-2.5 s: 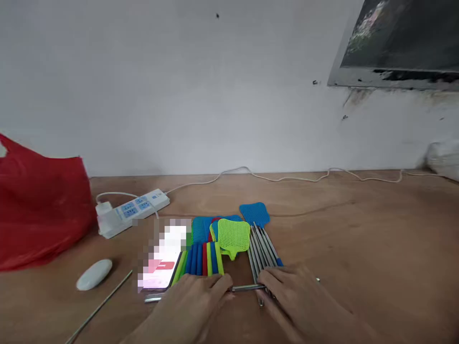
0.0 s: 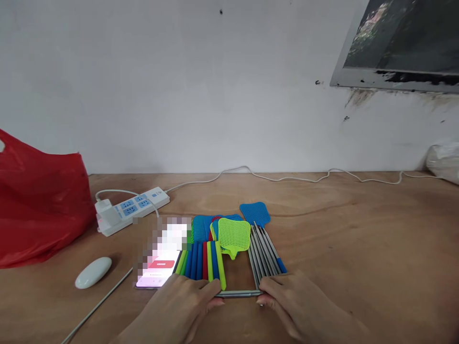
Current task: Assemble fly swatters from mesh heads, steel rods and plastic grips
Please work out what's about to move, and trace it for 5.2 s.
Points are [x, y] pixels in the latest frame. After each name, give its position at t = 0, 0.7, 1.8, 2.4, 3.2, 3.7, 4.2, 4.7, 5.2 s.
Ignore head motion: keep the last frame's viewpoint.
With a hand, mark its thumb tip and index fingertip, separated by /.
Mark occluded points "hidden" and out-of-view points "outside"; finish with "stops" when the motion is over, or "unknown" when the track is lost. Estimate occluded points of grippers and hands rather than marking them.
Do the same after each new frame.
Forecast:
telescopic steel rod: [240, 293] [237, 287] [240, 288] [243, 279] [244, 283] [244, 297] [243, 292] [245, 280] [286, 262]
left hand: [217, 297]/[211, 312] [205, 287]/[198, 303] [220, 291]/[214, 305] [203, 281]/[190, 294] [207, 287]/[201, 298] [214, 298]/[207, 311] [220, 296]/[212, 312] [229, 284]/[224, 297] [233, 277]/[241, 256]
right hand: [264, 295]/[271, 310] [276, 288]/[279, 305] [267, 291]/[268, 304] [289, 280]/[295, 291] [289, 279]/[287, 289] [290, 291]/[292, 311] [282, 288]/[285, 309] [277, 272]/[271, 278] [268, 214]/[269, 227]

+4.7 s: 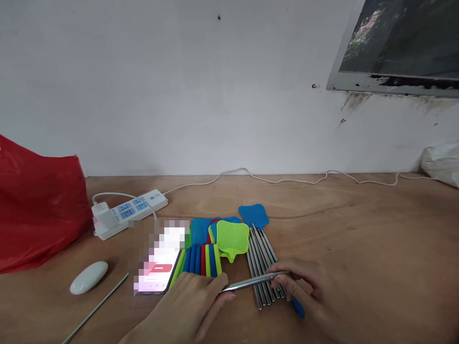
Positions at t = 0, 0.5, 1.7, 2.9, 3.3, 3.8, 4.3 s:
telescopic steel rod: [242, 284] [284, 265] hidden hidden hidden hidden hidden
blue mesh swatter head: [253, 215] [253, 215] [253, 215] [253, 215] [257, 216] [262, 213] [263, 207]
blue plastic grip: [296, 304] [296, 304] [296, 304] [287, 289] [289, 290] [292, 287] [294, 285]
telescopic steel rod: hidden hidden hidden [269, 247] [271, 247] [275, 241] [276, 238]
left hand: [226, 289]/[221, 302] [230, 281]/[239, 259] [229, 282]/[237, 252] [227, 281]/[237, 253] unknown
right hand: [275, 275]/[269, 281] [266, 216]/[267, 230] [249, 237]/[245, 232] [271, 238]/[272, 242] [271, 239]/[274, 244] [273, 237]/[277, 242] [272, 233]/[271, 232]

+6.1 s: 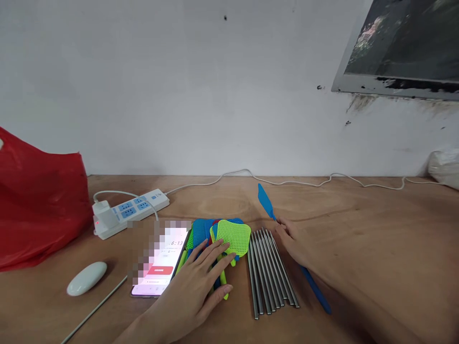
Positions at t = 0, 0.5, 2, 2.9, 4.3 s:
blue mesh swatter head: [265, 202] [243, 216] [211, 234] [238, 234] [231, 237]
blue plastic grip: [316, 290] [328, 283] hidden [318, 263] [309, 264]
telescopic steel rod: [287, 239] [284, 249] [263, 237] [274, 246] [263, 257]
left hand: [228, 286]/[240, 255] [218, 264]/[225, 238] [203, 234]/[203, 228] [221, 252]/[224, 240] [226, 265]/[232, 255]
right hand: [273, 222]/[274, 233] [269, 231]/[273, 253] [268, 239]/[268, 251] [267, 242]/[255, 236] [252, 255]/[246, 248]

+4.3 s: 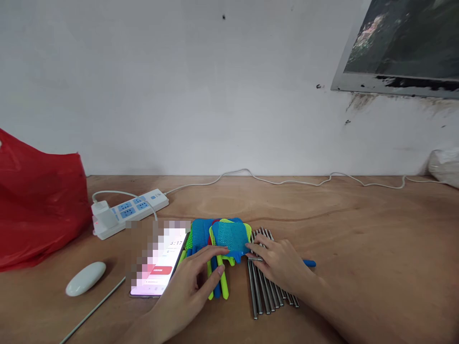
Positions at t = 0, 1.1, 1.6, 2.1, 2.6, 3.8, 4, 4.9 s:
blue plastic grip: [308, 264] [236, 267] [237, 273] [211, 254] [201, 252] [198, 269] [198, 269] hidden
telescopic steel rod: [263, 257] [269, 242] [271, 237] [277, 237] [275, 242] [270, 252] [277, 257] [248, 254]
left hand: [225, 265]/[231, 255] [230, 275]/[227, 280] [232, 279]/[228, 287] [213, 254]/[220, 236] [208, 246]/[208, 246] [208, 248]/[205, 244] [208, 246]/[206, 244] [215, 257]/[216, 262]
right hand: [252, 255]/[245, 248] [259, 245]/[258, 247] [278, 222]/[277, 224] [276, 222]/[277, 227] [272, 224]/[271, 231] [265, 229]/[262, 239] [267, 225]/[260, 238] [259, 240]/[254, 248]

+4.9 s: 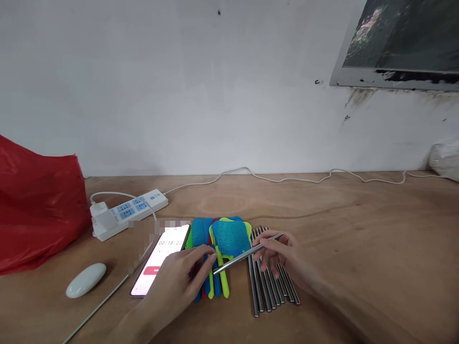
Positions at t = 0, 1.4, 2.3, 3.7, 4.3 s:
telescopic steel rod: [248, 252] [241, 284] [242, 295] [239, 302] [241, 304]
left hand: [215, 256]/[216, 261] [222, 286]/[211, 305] [219, 301]/[224, 311] [216, 304]/[214, 317] [215, 304]/[217, 307]
right hand: [258, 238]/[254, 247] [259, 283]/[277, 298] [255, 304]/[260, 300] [251, 306]/[258, 314] [257, 298]/[263, 313]

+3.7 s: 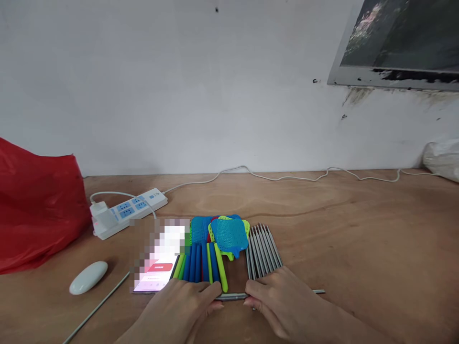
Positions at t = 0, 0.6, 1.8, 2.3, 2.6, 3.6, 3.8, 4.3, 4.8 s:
telescopic steel rod: [237, 296] [238, 298] [245, 282] [241, 284] [243, 279] [242, 281] [243, 282] [241, 278] [308, 271]
left hand: [215, 299]/[213, 311] [214, 299]/[216, 301] [203, 287]/[198, 301] [207, 291]/[202, 306] [207, 285]/[202, 302] [211, 282]/[207, 297] [215, 288]/[212, 301] [224, 286]/[216, 299] [223, 268]/[226, 276]
right hand: [248, 300]/[255, 307] [254, 292]/[259, 306] [289, 274]/[298, 289] [281, 282]/[280, 291] [288, 277]/[290, 290] [285, 279]/[288, 294] [281, 279]/[285, 298] [268, 269]/[272, 287] [276, 218]/[276, 231]

